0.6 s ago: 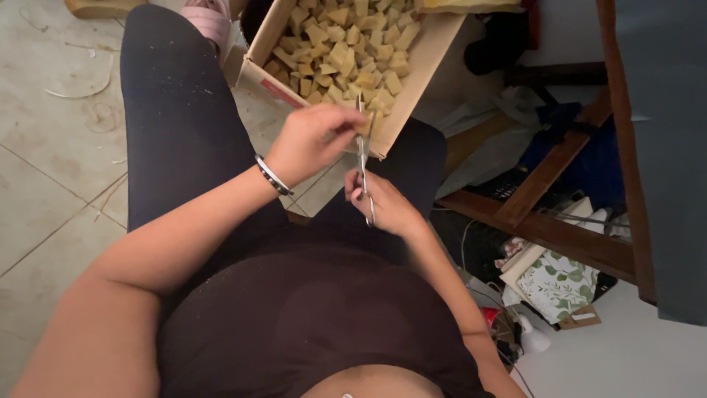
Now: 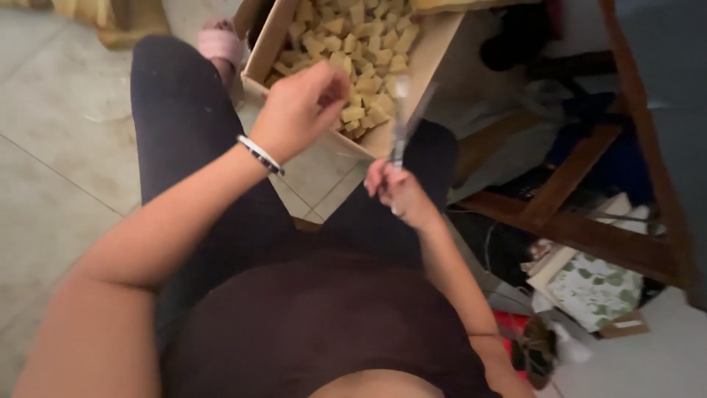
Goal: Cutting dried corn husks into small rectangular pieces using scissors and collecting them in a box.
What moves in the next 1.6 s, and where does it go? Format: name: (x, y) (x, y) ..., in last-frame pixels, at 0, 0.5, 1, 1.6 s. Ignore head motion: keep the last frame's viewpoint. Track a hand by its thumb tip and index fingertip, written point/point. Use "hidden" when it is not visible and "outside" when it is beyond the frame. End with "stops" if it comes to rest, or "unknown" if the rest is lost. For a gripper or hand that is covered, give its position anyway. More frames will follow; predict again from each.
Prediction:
metal scissors: (398, 149) (429, 136) (422, 129) (425, 123)
left hand: (340, 101)/(344, 93) (358, 120)/(391, 95) (318, 105)/(340, 85) (321, 101)/(326, 84)
right hand: (392, 172)/(378, 183) (389, 139)/(396, 139) (384, 141)/(392, 137) (390, 136)/(396, 136)

